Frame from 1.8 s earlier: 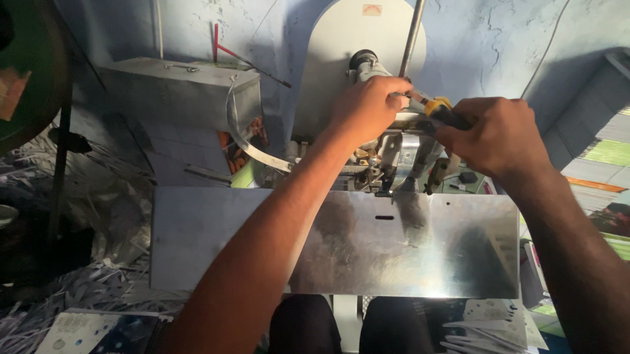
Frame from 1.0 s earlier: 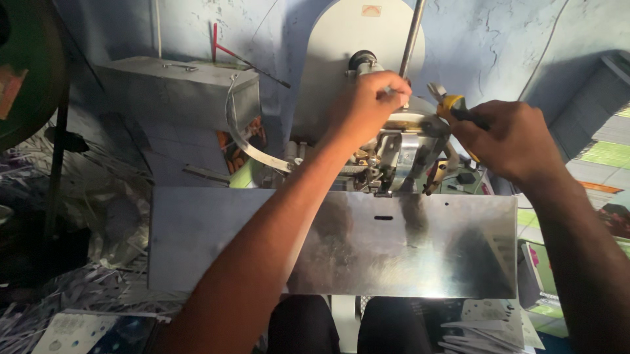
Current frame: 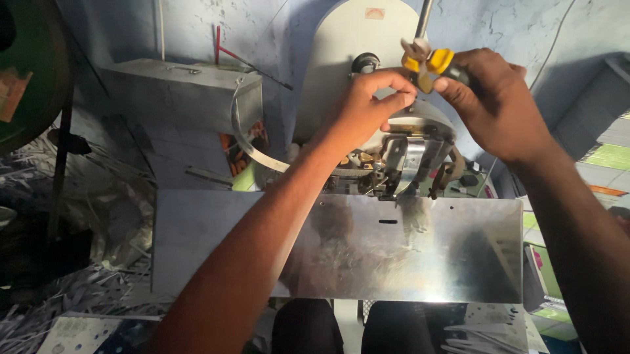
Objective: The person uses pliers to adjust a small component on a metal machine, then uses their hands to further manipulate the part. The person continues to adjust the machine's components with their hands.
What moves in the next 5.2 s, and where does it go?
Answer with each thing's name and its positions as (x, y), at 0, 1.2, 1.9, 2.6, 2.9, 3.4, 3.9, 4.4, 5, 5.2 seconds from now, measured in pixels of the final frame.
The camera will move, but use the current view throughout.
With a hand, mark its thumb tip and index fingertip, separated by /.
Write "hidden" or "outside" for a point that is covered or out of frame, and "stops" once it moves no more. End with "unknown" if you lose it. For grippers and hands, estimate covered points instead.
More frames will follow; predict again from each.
yellow and black pliers: (429, 66) (421, 83) (414, 90) stops
left hand: (411, 98)/(415, 98) (390, 106)/(392, 102) (380, 100)/(380, 97) (417, 110)/(416, 86) (415, 117)/(415, 89) (415, 116)/(421, 92) (413, 115)/(419, 90) (414, 113)/(419, 93) (413, 118)/(421, 104) (414, 121)/(417, 107)
right hand: (442, 93)/(450, 72) (428, 103)/(430, 88) (436, 102)/(432, 104) (431, 127)/(435, 98) (428, 133)/(423, 107) (420, 132)/(421, 102) (417, 132)/(419, 107) (418, 133)/(424, 106) (425, 130)/(427, 108) (425, 127)/(426, 109)

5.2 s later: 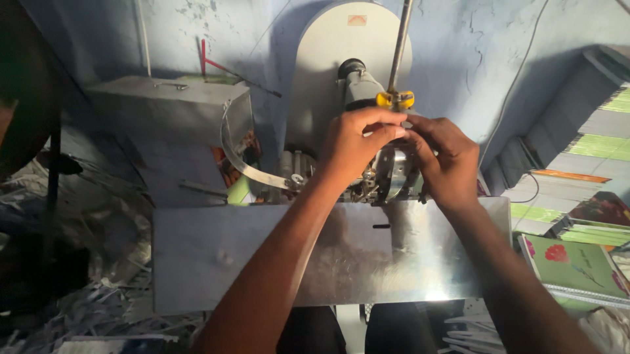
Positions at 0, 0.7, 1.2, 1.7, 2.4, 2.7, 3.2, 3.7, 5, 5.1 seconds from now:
left hand: (399, 131)/(402, 118) (402, 128)/(404, 128) (400, 125)/(397, 128) (398, 128)/(396, 128) (401, 131)/(395, 126) (401, 134)/(400, 133) (394, 134)/(396, 128) (386, 129)/(390, 126) (397, 121)/(400, 122) (396, 119)/(401, 120)
right hand: (409, 137)/(410, 119) (414, 141)/(411, 138) (407, 143)/(408, 123) (401, 138)/(403, 123) (406, 144)/(409, 126) (408, 145)/(413, 134) (408, 146)/(405, 143) (406, 137)/(402, 134) (413, 129)/(409, 122) (412, 128)/(406, 121)

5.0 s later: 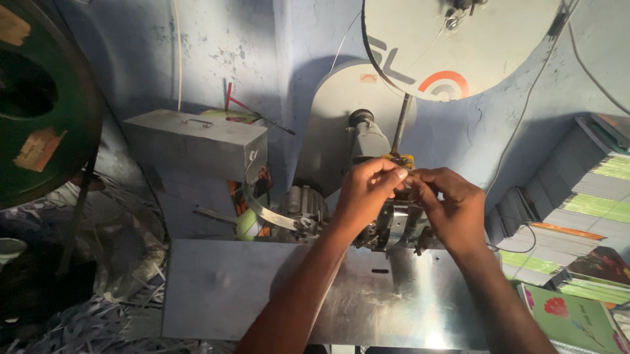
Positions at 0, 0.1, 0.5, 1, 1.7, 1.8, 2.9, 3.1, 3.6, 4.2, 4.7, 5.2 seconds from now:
left hand: (402, 173)/(404, 173) (401, 172)/(405, 171) (391, 167)/(397, 169) (397, 173)/(400, 169) (394, 173)/(392, 167) (395, 174)/(393, 167) (392, 181)/(393, 172) (390, 185)/(393, 174) (385, 184)/(394, 173) (390, 188)/(399, 171) stops
right hand: (415, 182)/(412, 176) (414, 181)/(409, 174) (431, 184)/(428, 176) (422, 182)/(416, 176) (415, 182)/(409, 177) (415, 183)/(409, 178) (408, 188)/(401, 175) (408, 187)/(403, 172) (409, 187)/(400, 171) (409, 186)/(402, 171) (407, 180)/(402, 175) (407, 183)/(405, 170)

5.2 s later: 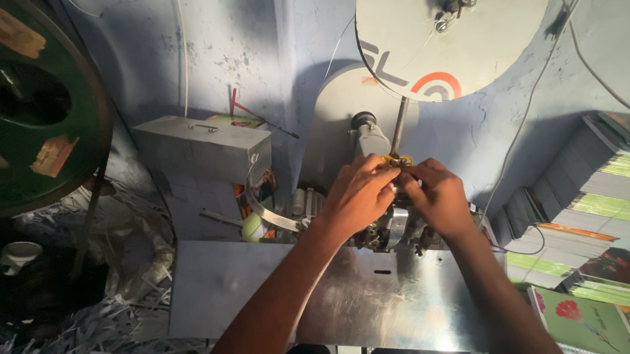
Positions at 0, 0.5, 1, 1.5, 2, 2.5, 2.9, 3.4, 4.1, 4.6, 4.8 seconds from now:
left hand: (390, 185)/(398, 170) (390, 188)/(398, 169) (392, 189)/(395, 165) (390, 189)/(390, 172) (390, 191)/(391, 168) (390, 190)/(391, 168) (391, 191)/(393, 169) (391, 191)/(393, 171) (389, 197)/(394, 182) (389, 196)/(392, 168) (388, 197)/(393, 171)

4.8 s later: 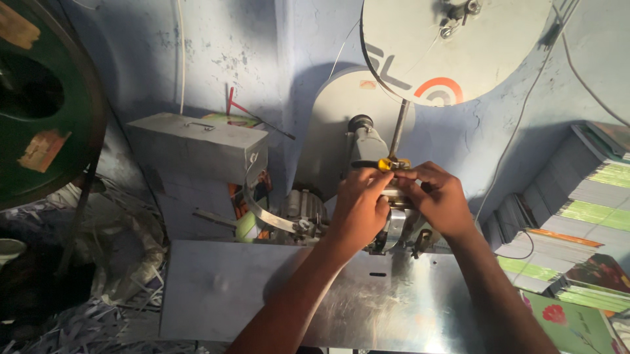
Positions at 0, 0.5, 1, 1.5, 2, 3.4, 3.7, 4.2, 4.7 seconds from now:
left hand: (385, 200)/(390, 174) (393, 193)/(391, 174) (394, 182)/(391, 171) (399, 183)/(396, 173) (394, 187)/(395, 178) (395, 178)/(385, 173) (389, 181)/(386, 172) (377, 181)/(380, 176) (380, 183)/(383, 176)
right hand: (405, 183)/(398, 175) (404, 186)/(400, 179) (403, 188)/(404, 187) (406, 177)/(404, 174) (407, 180)/(406, 180) (399, 181)/(394, 176) stops

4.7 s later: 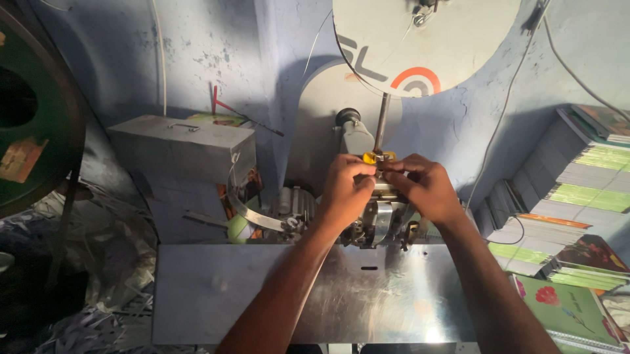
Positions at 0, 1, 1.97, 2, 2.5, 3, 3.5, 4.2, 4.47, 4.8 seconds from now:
yellow and black pliers: (379, 157) (379, 157) (376, 159) (375, 159) (376, 158) (381, 151) (400, 158) (383, 195) (386, 202) (393, 206)
left hand: (370, 178)/(374, 170) (373, 179)/(373, 170) (366, 175)/(360, 160) (365, 175)/(358, 157) (350, 163)/(357, 148) (369, 164)/(367, 145) (395, 171)/(384, 157) (386, 203)/(394, 198) (391, 210)/(402, 210) (398, 228)/(410, 217)
right hand: (391, 177)/(385, 168) (387, 174)/(388, 172) (389, 169)/(388, 149) (389, 169)/(388, 149) (390, 165)/(391, 145) (401, 158)/(400, 145) (418, 151)/(410, 139) (397, 190)/(389, 175) (402, 201)/(395, 186) (411, 203)/(402, 194)

